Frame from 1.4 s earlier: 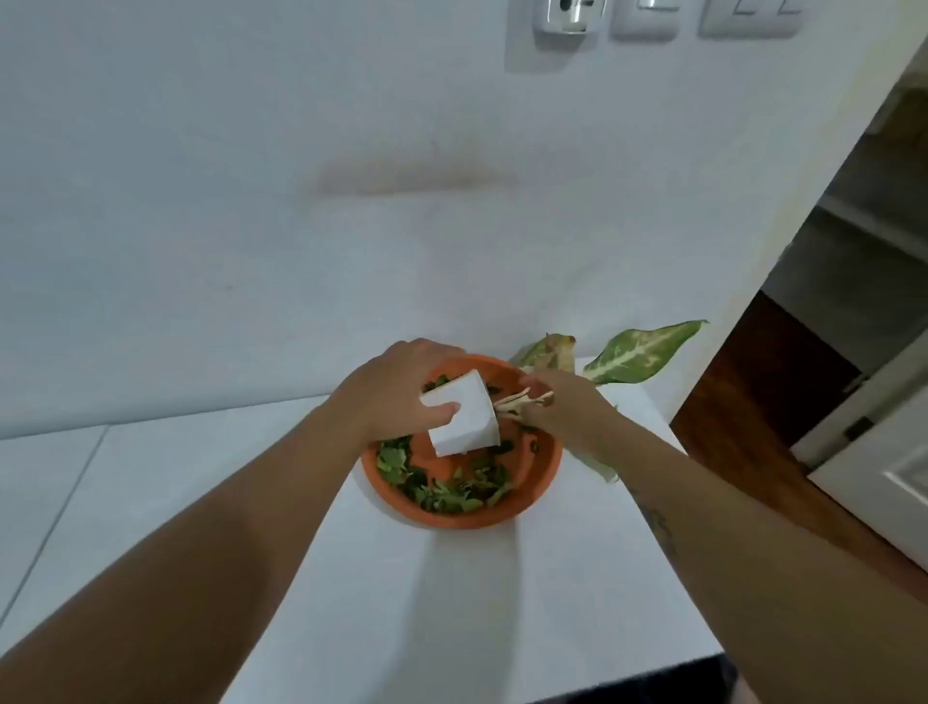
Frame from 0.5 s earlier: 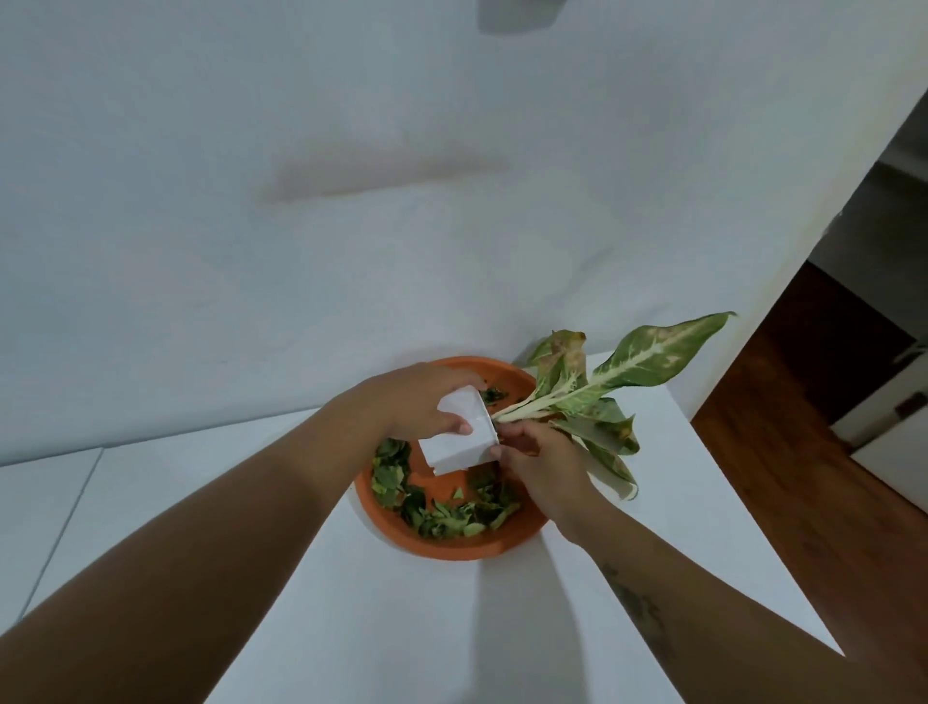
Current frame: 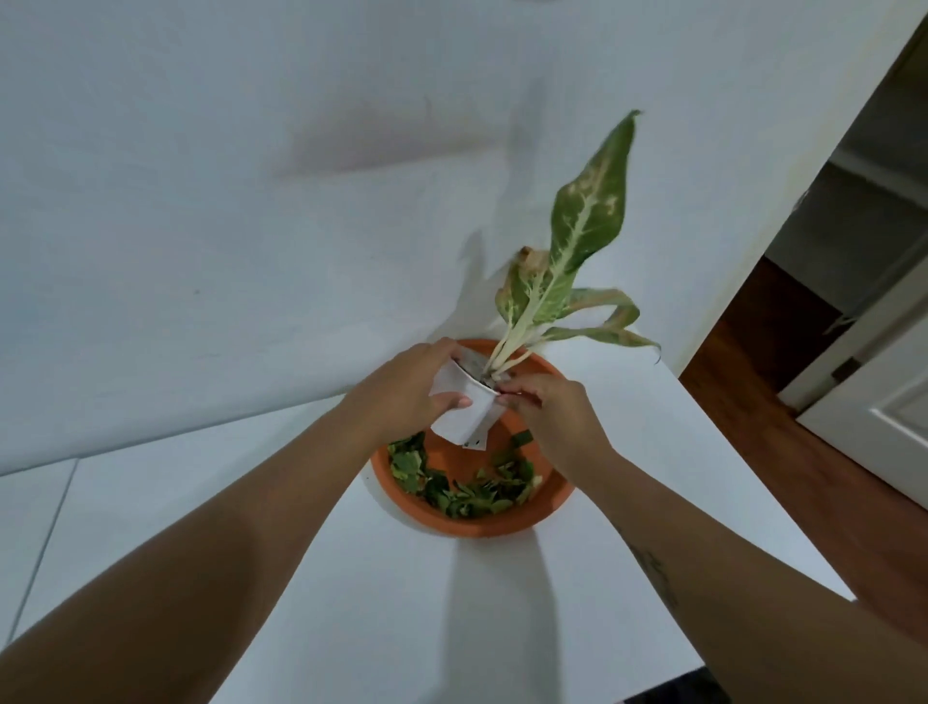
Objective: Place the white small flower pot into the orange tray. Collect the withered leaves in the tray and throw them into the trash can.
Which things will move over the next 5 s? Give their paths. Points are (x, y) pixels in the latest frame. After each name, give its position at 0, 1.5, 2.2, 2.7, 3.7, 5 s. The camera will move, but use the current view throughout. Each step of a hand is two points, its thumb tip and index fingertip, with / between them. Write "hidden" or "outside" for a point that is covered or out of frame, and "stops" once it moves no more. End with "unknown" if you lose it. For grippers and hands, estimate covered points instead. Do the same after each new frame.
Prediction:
large handful of leaf scraps: (432, 488) (475, 485) (459, 480) (459, 477) (453, 458) (629, 470)
small handful of leaf scraps: (500, 485) (514, 468) (517, 479) (507, 479) (526, 458) (740, 473)
left hand: (471, 400)/(468, 361) (512, 487)/(432, 426) (487, 498)/(474, 451) (463, 489)/(468, 470) (453, 445)/(459, 438) (630, 455)/(637, 450)
right hand: (504, 399)/(495, 385) (504, 461)/(508, 394) (526, 496)/(490, 466) (520, 480)/(498, 483) (516, 449)/(513, 448) (717, 456)/(709, 445)

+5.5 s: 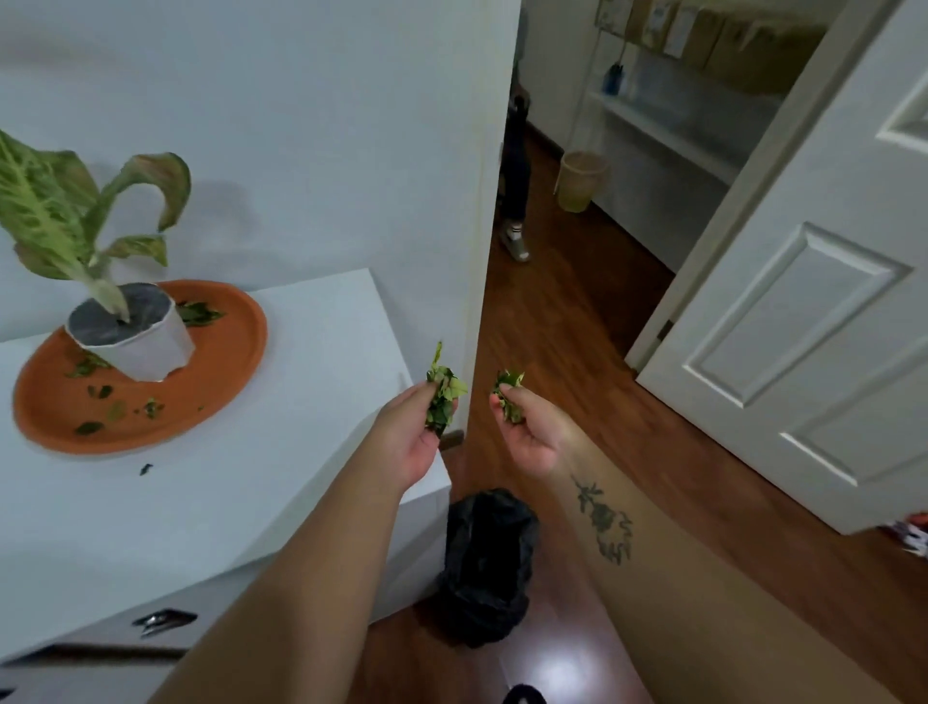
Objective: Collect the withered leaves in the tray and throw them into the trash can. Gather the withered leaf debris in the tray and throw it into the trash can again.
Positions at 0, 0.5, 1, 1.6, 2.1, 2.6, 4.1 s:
large handful of leaf scraps: (442, 395) (531, 429) (504, 496) (495, 559) (495, 559) (495, 559) hidden
small handful of leaf scraps: (509, 395) (585, 423) (545, 486) (504, 562) (504, 562) (504, 562) hidden
left hand: (440, 381)/(449, 380) (529, 417)/(530, 416) (503, 487)/(507, 485) (491, 529)/(483, 529) (523, 440)/(533, 438) (398, 385)/(402, 384) (89, 452)/(83, 437)
right hand: (497, 389)/(492, 386) (568, 419)/(569, 415) (534, 481)/(534, 477) (517, 533)/(518, 535) (559, 435)/(559, 434) (463, 371)/(459, 371) (176, 449)/(177, 448)

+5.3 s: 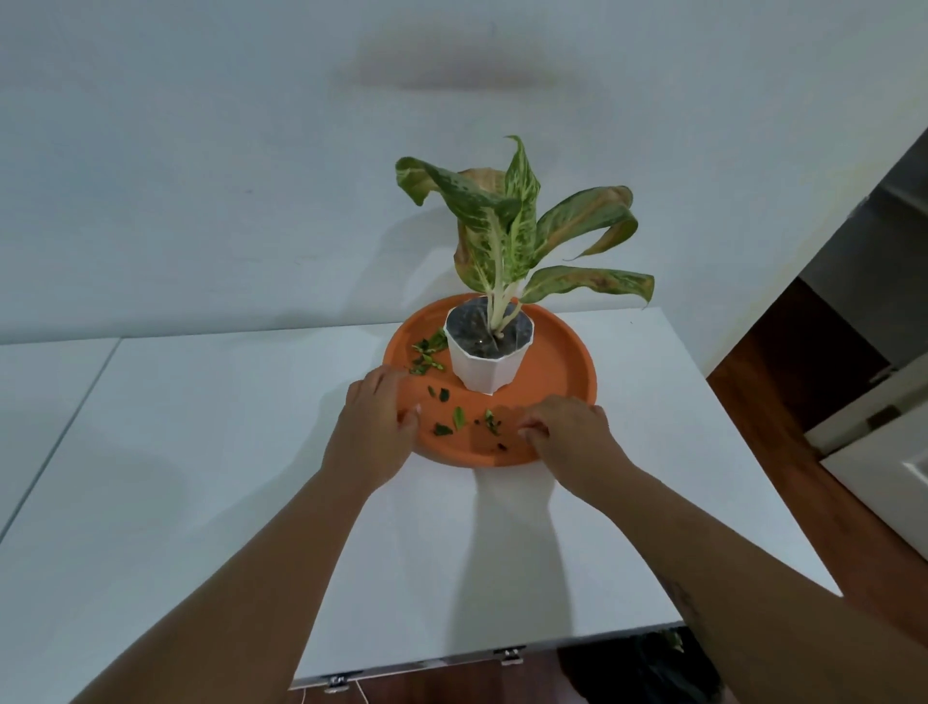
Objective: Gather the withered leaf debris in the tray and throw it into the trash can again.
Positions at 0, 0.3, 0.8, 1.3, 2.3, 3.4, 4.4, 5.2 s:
left hand: (415, 402)/(404, 369) (427, 396)/(405, 355) (432, 403)/(411, 361) (444, 394)/(407, 363) (430, 415)/(391, 374) (408, 417)/(383, 379) (481, 390)/(423, 327) (519, 358)/(477, 313)
right hand: (529, 428)/(517, 432) (524, 424)/(521, 409) (538, 384)/(536, 359) (551, 369)/(542, 357) (486, 438)/(490, 431) (517, 455)/(490, 435) (545, 454)/(529, 427) (553, 449)/(538, 431)

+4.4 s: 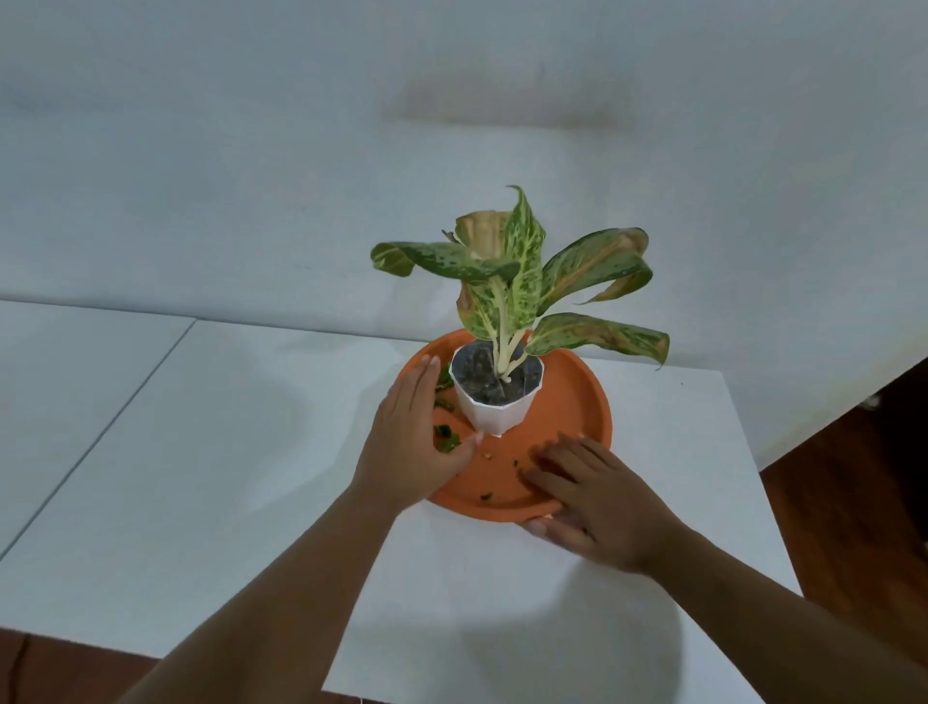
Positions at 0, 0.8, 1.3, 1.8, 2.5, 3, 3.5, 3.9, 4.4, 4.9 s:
small white pot with leafy plant: (496, 390) (500, 385) (501, 384) (480, 363) (401, 348) (409, 349) (395, 351) (383, 352) (363, 357) (389, 357)
clump of small green leaf debris: (442, 392) (442, 392) (442, 392) (442, 392) (442, 392) (464, 411) (470, 422) (441, 429) (444, 462) (466, 466)
left hand: (479, 433)/(434, 358) (528, 407)/(493, 352) (525, 407)/(492, 350) (503, 393)/(468, 337) (435, 375)/(389, 315) (440, 368)/(397, 318) (427, 370)/(382, 318) (413, 368)/(366, 318) (395, 373)/(343, 327) (422, 375)/(372, 327)
right hand: (533, 516)/(529, 480) (544, 512)/(539, 485) (541, 511)/(538, 486) (537, 481)/(526, 448) (489, 381)/(473, 349) (482, 388)/(464, 359) (496, 403)/(480, 367) (451, 436)/(427, 400) (456, 476)/(420, 443) (499, 483)/(468, 441)

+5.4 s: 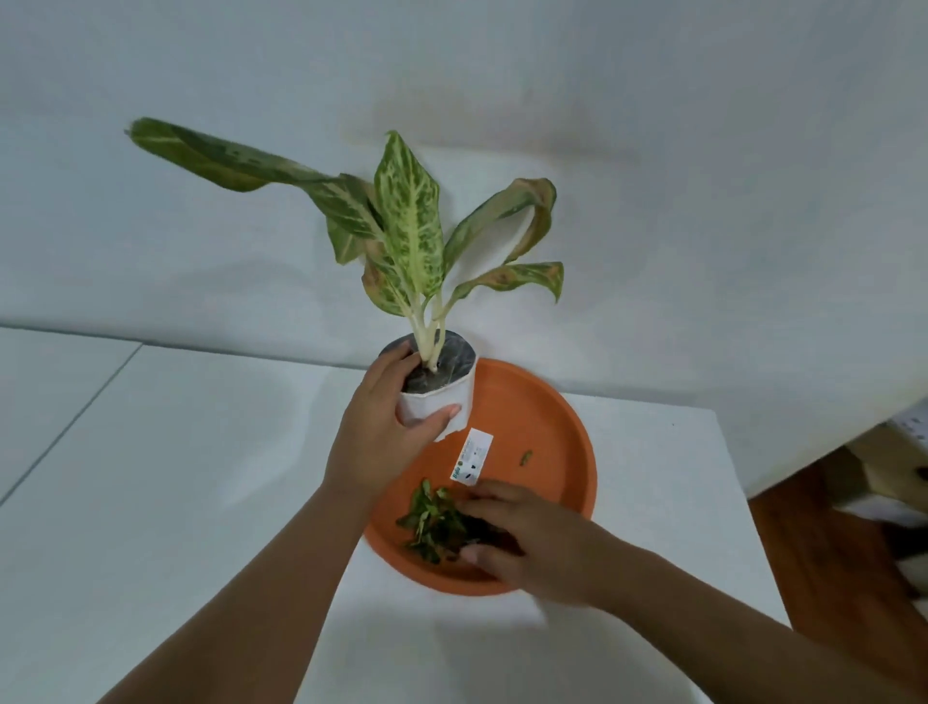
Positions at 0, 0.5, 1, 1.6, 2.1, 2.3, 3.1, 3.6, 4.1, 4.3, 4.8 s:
small white pot with leafy plant: (434, 383) (463, 408) (458, 419) stops
clump of small green leaf debris: (438, 524) (441, 527) (452, 530) (465, 522) (472, 519) (462, 521) (452, 499) (465, 487) (580, 501) (699, 560) outside
pinch of dark leaf debris: hidden hidden hidden (490, 531) (500, 528) (495, 529) (501, 508) (512, 503) (639, 540) (784, 610) outside
left hand: (455, 406)/(425, 346) (474, 437)/(455, 378) (450, 463)/(426, 392) (446, 544)/(466, 499) (473, 555)/(477, 510) (447, 534)/(460, 517) (446, 504)/(458, 498) (464, 484)/(469, 473) (585, 504)/(594, 493) (724, 572)/(728, 564) outside
right hand: (465, 545)/(454, 494) (466, 521)/(453, 491) (464, 550)/(467, 493) (487, 542)/(460, 512) (471, 566)/(475, 505) (470, 545)/(475, 511) (485, 511)/(483, 505) (505, 497)/(508, 495) (635, 526)/(632, 521) (781, 598)/(775, 590) outside

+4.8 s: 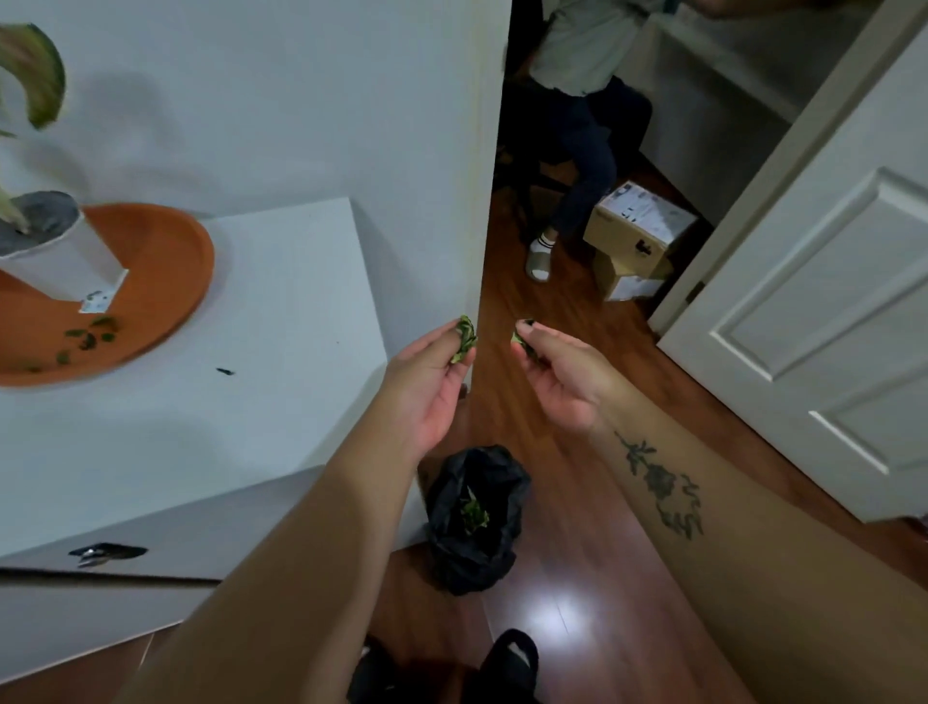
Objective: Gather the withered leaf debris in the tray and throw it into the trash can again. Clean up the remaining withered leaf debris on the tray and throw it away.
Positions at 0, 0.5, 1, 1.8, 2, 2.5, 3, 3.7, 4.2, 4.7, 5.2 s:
clump of small green leaf debris: (463, 340) (496, 391) (480, 458) (476, 512) (476, 512) (476, 512) (476, 512) (476, 512) hidden hidden hidden
pinch of dark leaf debris: (525, 337) (543, 382) (519, 437) hidden hidden hidden hidden hidden hidden hidden hidden
few tiny leaf bits: (87, 338) (87, 338) (87, 338) (87, 338) (87, 338) (87, 338) (87, 338) (87, 338) (85, 334) (75, 342) (49, 354)
left hand: (467, 329)/(469, 323) (505, 384)/(505, 379) (486, 456)/(486, 453) (484, 462)/(493, 462) (498, 425)/(509, 427) (368, 335)/(381, 336) (52, 337)/(53, 339) (16, 344)/(26, 319) (71, 345)/(72, 331) (80, 363)/(71, 334) (42, 347)/(38, 336)
right hand: (518, 328)/(519, 324) (539, 375)/(543, 372) (516, 432)/(518, 431) (519, 459)/(516, 461) (542, 411)/(537, 415) (438, 316)/(429, 323) (213, 371)/(230, 355) (124, 304)/(126, 313) (85, 343)/(80, 327) (77, 351)/(74, 331) (107, 335)/(99, 323)

